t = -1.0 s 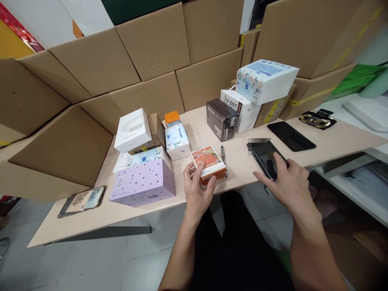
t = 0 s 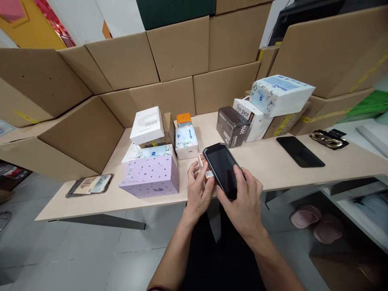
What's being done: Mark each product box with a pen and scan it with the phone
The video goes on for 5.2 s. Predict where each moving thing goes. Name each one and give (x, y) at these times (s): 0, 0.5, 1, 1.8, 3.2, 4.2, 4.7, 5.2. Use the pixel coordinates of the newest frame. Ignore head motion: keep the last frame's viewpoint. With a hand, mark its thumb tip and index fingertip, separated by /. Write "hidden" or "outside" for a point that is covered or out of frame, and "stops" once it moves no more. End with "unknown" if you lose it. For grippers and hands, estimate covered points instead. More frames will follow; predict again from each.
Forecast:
small orange product box: (207, 168) (206, 169) (206, 168) (206, 168) (213, 163) (214, 130) (219, 133) (219, 133)
rugged black phone: (223, 170) (223, 169) (223, 169) (222, 168) (279, 168) stops
white and blue Manhua tissue pack: (186, 141) (186, 141) (186, 141) (186, 141) (186, 141) (186, 141) (185, 138) (194, 148)
left hand: (211, 178)/(208, 162) (211, 178)/(207, 163) (212, 179)/(208, 163) (210, 179)/(206, 164) (198, 178)/(205, 166) (200, 179)/(206, 169) (200, 178)/(206, 171) (198, 177)/(201, 169)
right hand: (219, 185)/(234, 165) (219, 184)/(233, 164) (219, 184)/(232, 165) (220, 184)/(233, 165) (206, 179)/(212, 163) (209, 136)/(215, 128) (178, 154)/(180, 141) (204, 162)/(197, 153)

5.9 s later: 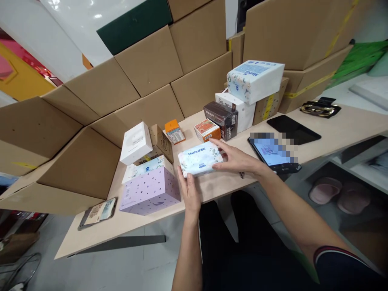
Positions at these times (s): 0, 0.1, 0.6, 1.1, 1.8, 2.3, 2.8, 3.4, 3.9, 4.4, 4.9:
white and blue Manhua tissue pack: (201, 159) (200, 160) (205, 165) (204, 161) (211, 171) (207, 169) (207, 166) (204, 163) stops
left hand: (188, 174)/(177, 165) (188, 175)/(178, 165) (188, 177)/(182, 169) (190, 178)/(183, 167) (190, 184)/(192, 180) (191, 181)/(189, 177) (193, 181)/(189, 175) (194, 180)/(185, 172) (195, 181)/(183, 172) (198, 181)/(183, 169) (197, 181)/(184, 174)
right hand: (213, 166)/(207, 139) (215, 167)/(207, 137) (220, 153)/(218, 151) (221, 153)/(216, 144) (226, 151)/(231, 155) (225, 150)/(229, 154) (226, 150)/(229, 153) (227, 150)/(228, 153) (229, 149)/(230, 152) (226, 151)/(226, 150) (226, 152)/(225, 156)

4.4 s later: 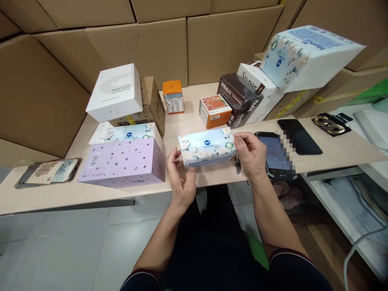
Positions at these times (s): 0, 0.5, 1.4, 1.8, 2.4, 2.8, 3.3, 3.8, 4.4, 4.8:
black and clear pen: (238, 163) (238, 163) (258, 139) (238, 138) (235, 143) (233, 144) (274, 130) (237, 147) stops
rugged black phone: (276, 155) (276, 155) (276, 155) (276, 155) (276, 155) (276, 155) (276, 155) (276, 155) (263, 153) (243, 164)
white and blue Manhua tissue pack: (207, 147) (205, 146) (196, 154) (193, 155) (191, 156) (191, 156) (194, 154) (197, 151) (180, 155) (180, 155)
left hand: (191, 167)/(177, 148) (192, 167)/(177, 154) (194, 168)/(196, 159) (194, 167)/(197, 160) (194, 166)/(197, 161) (195, 166)/(197, 161) (193, 167)/(189, 153) (195, 163)/(194, 152) (192, 173)/(192, 166) (210, 185)/(208, 165)
right hand: (234, 140)/(232, 140) (234, 141)/(230, 145) (248, 143)/(258, 133) (221, 136)/(216, 134) (208, 145)/(209, 151) (206, 146)/(208, 152) (254, 132)/(253, 135) (238, 142)/(243, 137) (255, 164)/(280, 145) (230, 180)/(265, 155)

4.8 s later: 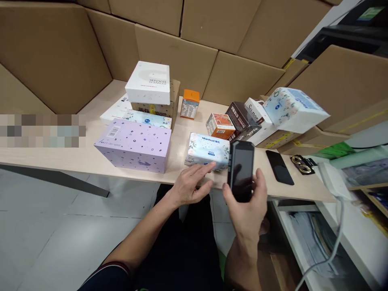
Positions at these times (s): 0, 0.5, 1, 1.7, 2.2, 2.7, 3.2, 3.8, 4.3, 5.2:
rugged black phone: (241, 171) (216, 173) (215, 169) (216, 166) (235, 165) (262, 172) (259, 171) stops
white and blue Manhua tissue pack: (208, 151) (208, 151) (208, 151) (208, 151) (208, 151) (208, 151) (208, 151) (208, 154) (238, 112) (230, 113)
left hand: (210, 182)/(216, 162) (206, 180)/(210, 157) (204, 177)/(207, 156) (202, 176)/(206, 156) (203, 177)/(205, 155) (202, 174)/(203, 155) (199, 173)/(201, 157) (197, 165)/(193, 151) (196, 167)/(194, 154) (195, 167)/(195, 153)
right hand: (226, 183)/(259, 168) (206, 181)/(236, 165) (204, 178)/(232, 162) (204, 178)/(233, 160) (219, 177)/(252, 163) (246, 179)/(277, 171) (249, 171)/(264, 161) (216, 172)/(223, 144) (236, 132)/(260, 113) (182, 103)/(189, 96)

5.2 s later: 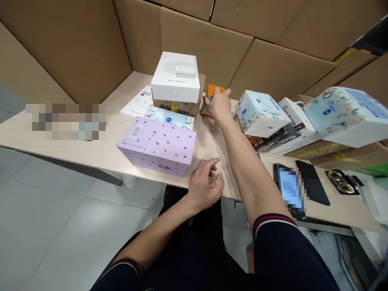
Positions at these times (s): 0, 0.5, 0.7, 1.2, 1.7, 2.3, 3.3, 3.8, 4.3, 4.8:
black and clear pen: hidden hidden hidden hidden (260, 156) (259, 162) (272, 167) (267, 172) (329, 196) (290, 164)
small orange product box: (213, 97) (238, 161) (235, 167) (236, 166) (235, 165) (238, 164) (243, 161) (235, 164) (239, 169) (239, 169)
left hand: (218, 175)/(220, 160) (222, 176)/(215, 157) (224, 179)/(218, 157) (223, 172)/(222, 159) (225, 173)/(220, 155) (224, 181)/(230, 158) (225, 179)/(231, 163) (229, 180)/(230, 163) (231, 181)/(230, 167) (232, 182)/(238, 167)
right hand: (204, 99)/(212, 92) (247, 160)/(252, 145) (249, 154)/(241, 149) (262, 158)/(258, 150) (257, 162)/(255, 151) (254, 169)/(248, 163) (240, 167)/(250, 158) (250, 171)/(244, 177) (308, 176)/(282, 176) (249, 150)/(248, 147)

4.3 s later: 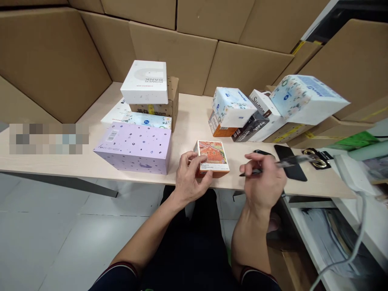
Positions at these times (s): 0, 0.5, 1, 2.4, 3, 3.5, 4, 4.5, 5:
black and clear pen: (273, 166) (238, 143) (236, 137) (257, 153) (227, 146) (228, 146) hidden hidden hidden
rugged black phone: (262, 154) (262, 154) (262, 154) (262, 154) (262, 154) (266, 168) (245, 168) (216, 164) (215, 163)
small orange product box: (212, 158) (212, 158) (211, 157) (214, 157) (213, 157) (215, 157) (213, 157) (199, 152) (198, 152)
left hand: (209, 171)/(207, 158) (210, 172)/(213, 157) (211, 172)/(214, 158) (211, 171)/(213, 159) (211, 171)/(213, 159) (212, 172)/(214, 159) (212, 171)/(215, 159) (206, 170)/(206, 153) (205, 169)/(206, 150)
right hand: (268, 155)/(250, 159) (218, 139)/(219, 137) (223, 134)/(220, 143) (248, 144)/(244, 139) (234, 157)/(235, 144) (254, 174)/(276, 169) (236, 182)/(263, 160) (210, 176)/(231, 156) (209, 176)/(231, 157)

